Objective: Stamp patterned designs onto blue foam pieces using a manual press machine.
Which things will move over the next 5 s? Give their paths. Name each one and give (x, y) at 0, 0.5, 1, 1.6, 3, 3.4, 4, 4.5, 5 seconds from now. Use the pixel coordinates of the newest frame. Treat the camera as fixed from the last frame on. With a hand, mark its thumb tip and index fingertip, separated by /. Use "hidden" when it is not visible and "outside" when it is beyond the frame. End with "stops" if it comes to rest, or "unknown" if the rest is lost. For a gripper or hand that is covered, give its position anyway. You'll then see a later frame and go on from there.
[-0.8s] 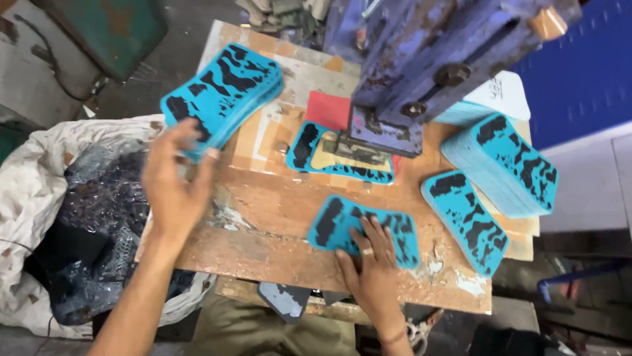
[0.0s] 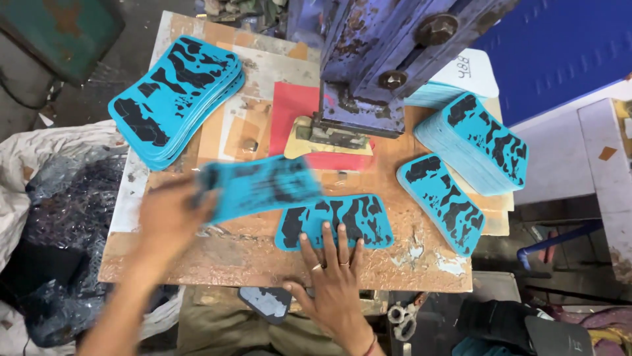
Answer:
blue foam piece with black pattern: (259, 186) (214, 235) (209, 237) (171, 75) (179, 98) stops
blue foam piece with black pattern: (334, 222) (319, 149) (315, 148) (315, 148) (323, 154) (191, 235) (206, 225) (200, 222) (206, 228)
blue foam piece with black pattern: (442, 203) (442, 203) (442, 203) (442, 203) (334, 220) (322, 172) (307, 149) stops
left hand: (214, 197)/(203, 188) (185, 226)/(178, 236) (180, 231)/(176, 235) (143, 82)/(113, 49) (281, 151)/(265, 155) (150, 233)/(157, 222) (169, 222)/(171, 226) (168, 217)/(172, 221) (172, 231)/(173, 225)
right hand: (286, 277)/(305, 232) (261, 194)/(279, 153) (295, 254)/(307, 218) (302, 258)/(309, 224) (293, 257)/(308, 221) (274, 225)/(289, 179) (279, 232)/(284, 195) (288, 244)/(296, 215) (408, 209)/(436, 185)

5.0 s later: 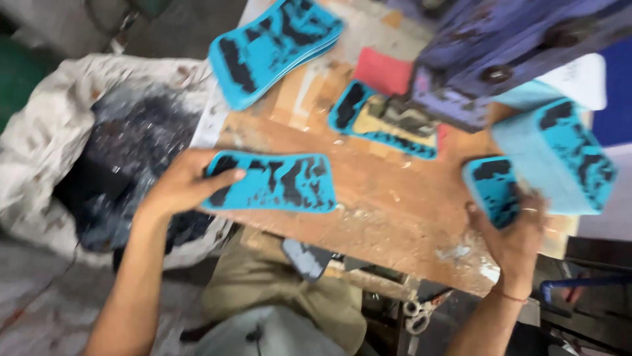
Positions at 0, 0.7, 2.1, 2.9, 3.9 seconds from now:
blue foam piece with black pattern: (270, 182) (276, 43) (276, 43) (276, 43) hidden
blue foam piece with black pattern: (383, 126) (383, 126) (272, 192) (274, 189) (281, 45)
blue foam piece with black pattern: (500, 196) (399, 207) (382, 127) stops
blue foam piece with black pattern: hidden (509, 210) (509, 210) (509, 210) (397, 200)
left hand: (238, 178)/(238, 172) (273, 98)/(259, 58) (242, 177)/(240, 182) (246, 182)/(244, 177) (316, 142)/(308, 96)
right hand: (470, 207)/(508, 190) (372, 221)/(389, 205) (333, 179)/(351, 141) (357, 223)/(372, 196) (369, 219)/(382, 201)

